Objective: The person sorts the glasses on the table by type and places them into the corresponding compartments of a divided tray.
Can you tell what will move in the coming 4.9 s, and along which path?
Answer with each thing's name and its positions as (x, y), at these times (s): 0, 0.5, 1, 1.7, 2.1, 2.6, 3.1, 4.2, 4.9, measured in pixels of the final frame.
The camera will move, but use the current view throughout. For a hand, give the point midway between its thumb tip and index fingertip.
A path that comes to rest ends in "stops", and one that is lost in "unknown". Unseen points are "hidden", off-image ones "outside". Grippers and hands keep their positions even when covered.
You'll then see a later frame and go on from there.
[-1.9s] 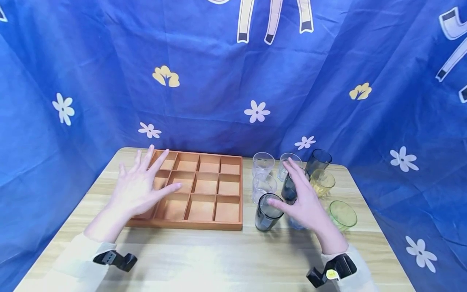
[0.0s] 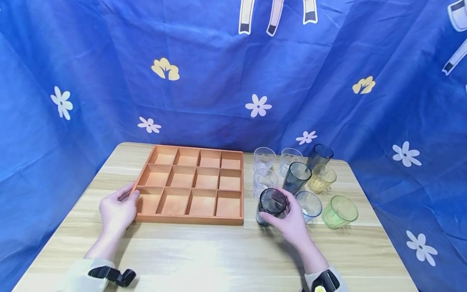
tall smoky gray glass: (271, 207) (271, 207) (270, 206) (268, 195) (264, 185) (251, 172) (238, 166) (219, 150) (202, 143)
right hand: (256, 202) (255, 202) (254, 202) (251, 190) (246, 180) (234, 168) (222, 161) (201, 145) (185, 135)

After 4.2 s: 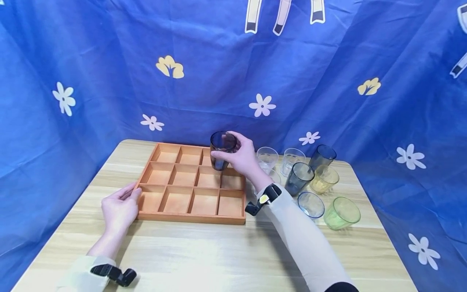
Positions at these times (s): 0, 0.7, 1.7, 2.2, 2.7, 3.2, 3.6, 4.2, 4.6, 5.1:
tall smoky gray glass: (223, 150) (205, 143) (189, 147) stops
right hand: (205, 144) (188, 134) (170, 139) (172, 142) (171, 144) (188, 143) (203, 146) (236, 155) (267, 165) (298, 180)

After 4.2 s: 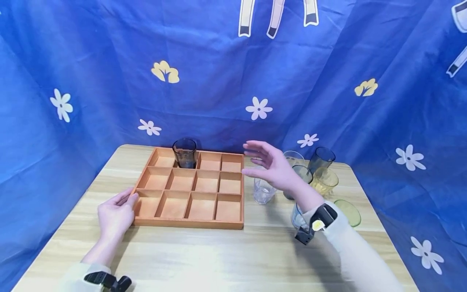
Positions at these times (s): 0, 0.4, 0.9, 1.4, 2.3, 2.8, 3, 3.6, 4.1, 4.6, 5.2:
short light blue glass: (304, 213) (304, 213) (304, 213) (304, 213) (304, 213) (304, 213) (304, 213) (308, 211) (308, 210) (306, 207) (292, 197)
right hand: (232, 158) (263, 168) (295, 183) (307, 193) (304, 204) (303, 206) (301, 207) (295, 211) (295, 209) (293, 206) (279, 199)

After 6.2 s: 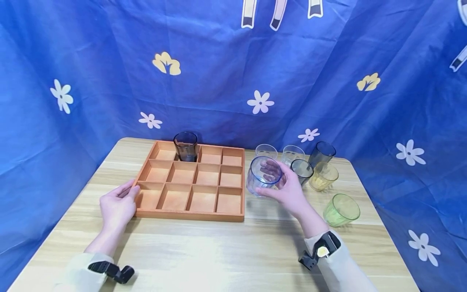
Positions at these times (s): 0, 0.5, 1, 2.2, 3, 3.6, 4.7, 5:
short light blue glass: (264, 176) (253, 169) (240, 165) (194, 165) (181, 165) stops
right hand: (249, 176) (238, 169) (223, 163) (177, 163) (165, 164) (166, 166) (173, 167) (181, 167)

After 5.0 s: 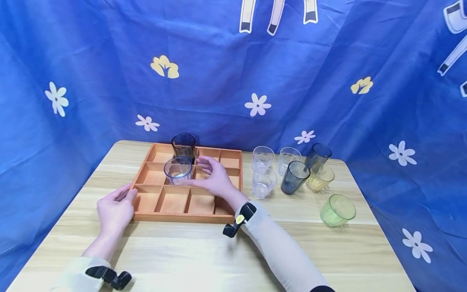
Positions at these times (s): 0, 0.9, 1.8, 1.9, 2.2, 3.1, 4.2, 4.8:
right hand: (180, 170) (217, 171) (249, 175) (255, 176) (278, 179) (333, 188) (332, 204) (329, 206)

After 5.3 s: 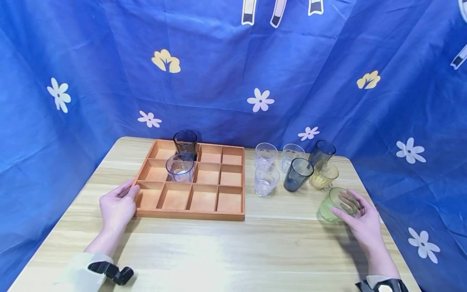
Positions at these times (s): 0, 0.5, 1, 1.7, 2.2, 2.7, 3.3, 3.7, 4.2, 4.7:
short green glass: (338, 205) (325, 198) (306, 192) (261, 178) (243, 171) (232, 168) (220, 166) (212, 165) (209, 165) (207, 167)
right hand: (329, 201) (316, 194) (295, 189) (246, 176) (227, 166) (217, 162) (204, 160) (198, 159) (194, 160) (191, 166)

